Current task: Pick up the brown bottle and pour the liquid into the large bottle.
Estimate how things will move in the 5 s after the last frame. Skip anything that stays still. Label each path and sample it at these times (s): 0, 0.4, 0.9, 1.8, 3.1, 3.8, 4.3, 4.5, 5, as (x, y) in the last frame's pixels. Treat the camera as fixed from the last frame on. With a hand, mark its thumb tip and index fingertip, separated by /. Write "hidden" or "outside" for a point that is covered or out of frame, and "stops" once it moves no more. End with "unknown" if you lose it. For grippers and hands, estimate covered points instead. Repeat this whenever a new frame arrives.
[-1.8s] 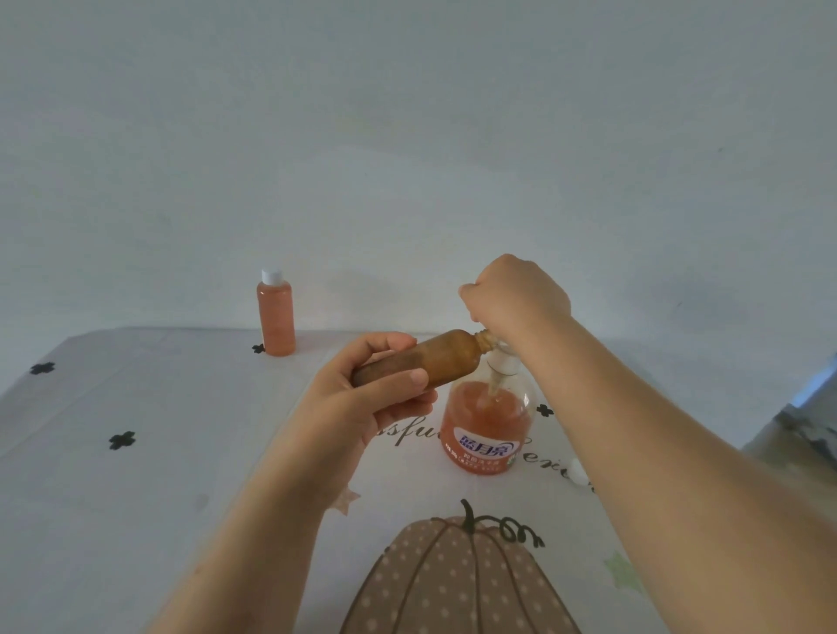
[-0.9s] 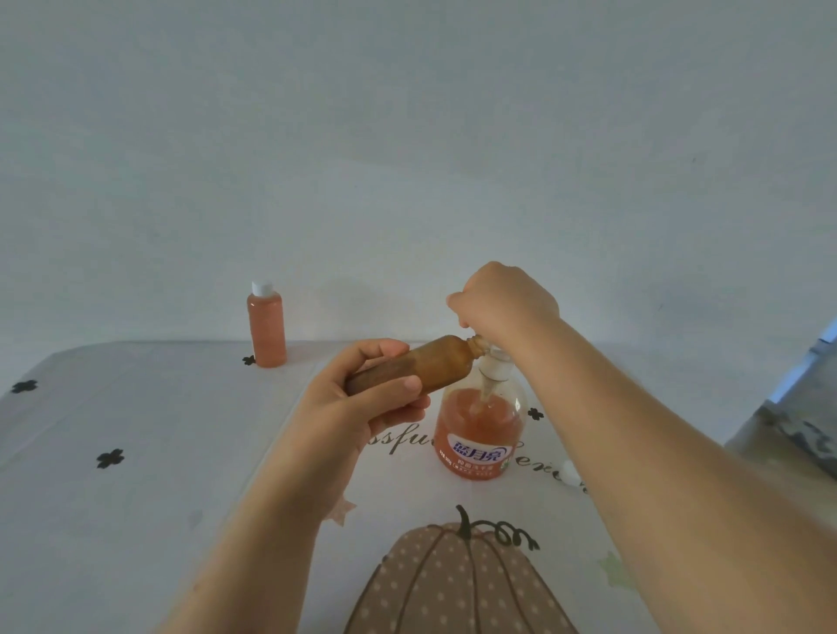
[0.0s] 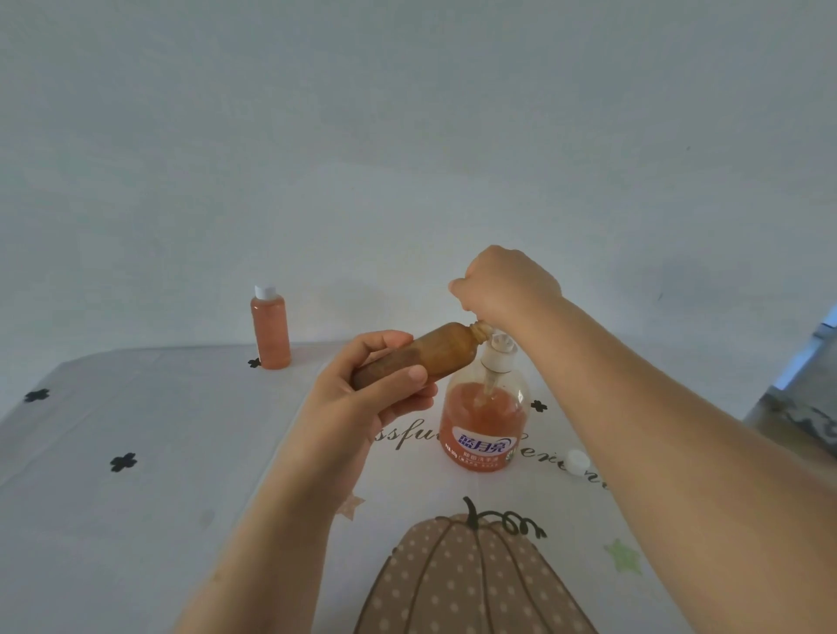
left hand: (423, 378)/(416, 345) (418, 386)/(412, 351) (420, 378)/(415, 346) (431, 379)/(416, 344) (434, 397)/(434, 353) (431, 393)/(431, 352) (429, 397)/(426, 355) (441, 396)/(430, 355) (439, 394)/(432, 351)
right hand: (473, 287)/(470, 301) (471, 301)/(468, 314) (479, 282)/(486, 290) (477, 281)/(485, 292) (468, 274)/(465, 295) (475, 283)/(481, 299) (475, 305)/(475, 314) (476, 299)/(476, 308) (479, 294)/(477, 303)

